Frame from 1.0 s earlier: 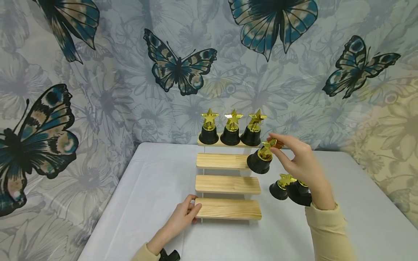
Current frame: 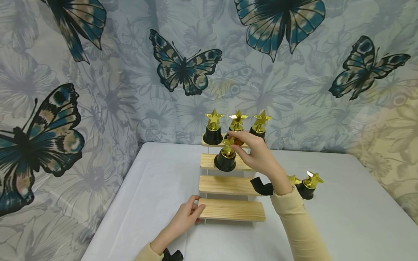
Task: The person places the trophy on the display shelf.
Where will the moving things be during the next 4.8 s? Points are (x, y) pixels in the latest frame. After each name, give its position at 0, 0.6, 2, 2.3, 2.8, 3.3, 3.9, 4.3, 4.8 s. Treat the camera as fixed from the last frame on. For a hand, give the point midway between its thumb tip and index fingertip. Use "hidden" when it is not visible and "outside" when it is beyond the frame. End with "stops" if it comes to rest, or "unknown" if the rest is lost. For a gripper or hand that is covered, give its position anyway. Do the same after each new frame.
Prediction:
gold star trophy with black base: (226, 156) (215, 155) (212, 154) stops
right hand: (235, 141) (222, 140) (216, 138) (223, 136) (257, 144) (292, 157) (299, 174) (298, 179) (297, 180)

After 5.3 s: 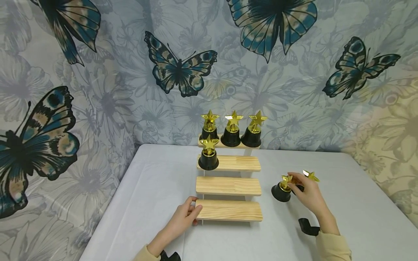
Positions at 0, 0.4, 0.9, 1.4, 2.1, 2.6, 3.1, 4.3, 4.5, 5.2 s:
gold star trophy with black base: (283, 189) (282, 186) (284, 176) (284, 168) (259, 159) (242, 156) (233, 156) stops
right hand: (294, 180) (296, 177) (300, 168) (300, 160) (273, 149) (255, 143) (243, 143) (238, 141) (241, 140) (289, 143)

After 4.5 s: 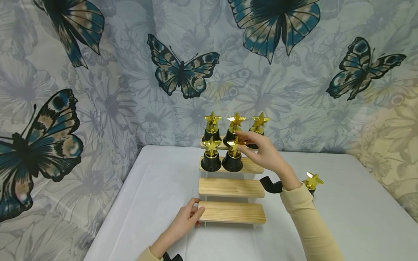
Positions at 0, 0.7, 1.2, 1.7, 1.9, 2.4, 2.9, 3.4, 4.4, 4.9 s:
gold star trophy with black base: (310, 186) (310, 186) (310, 186) (310, 186) (310, 186) (308, 187) (308, 186) (306, 182) (297, 167) (280, 163)
right hand: (243, 142) (292, 144) (316, 162) (319, 170) (320, 173) (320, 176) (320, 177) (319, 172) (308, 158) (290, 154)

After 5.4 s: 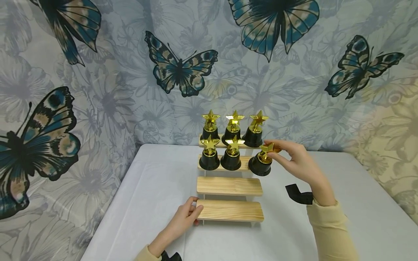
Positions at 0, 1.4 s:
gold star trophy with black base: (262, 160) (254, 157)
right hand: (273, 150) (262, 142)

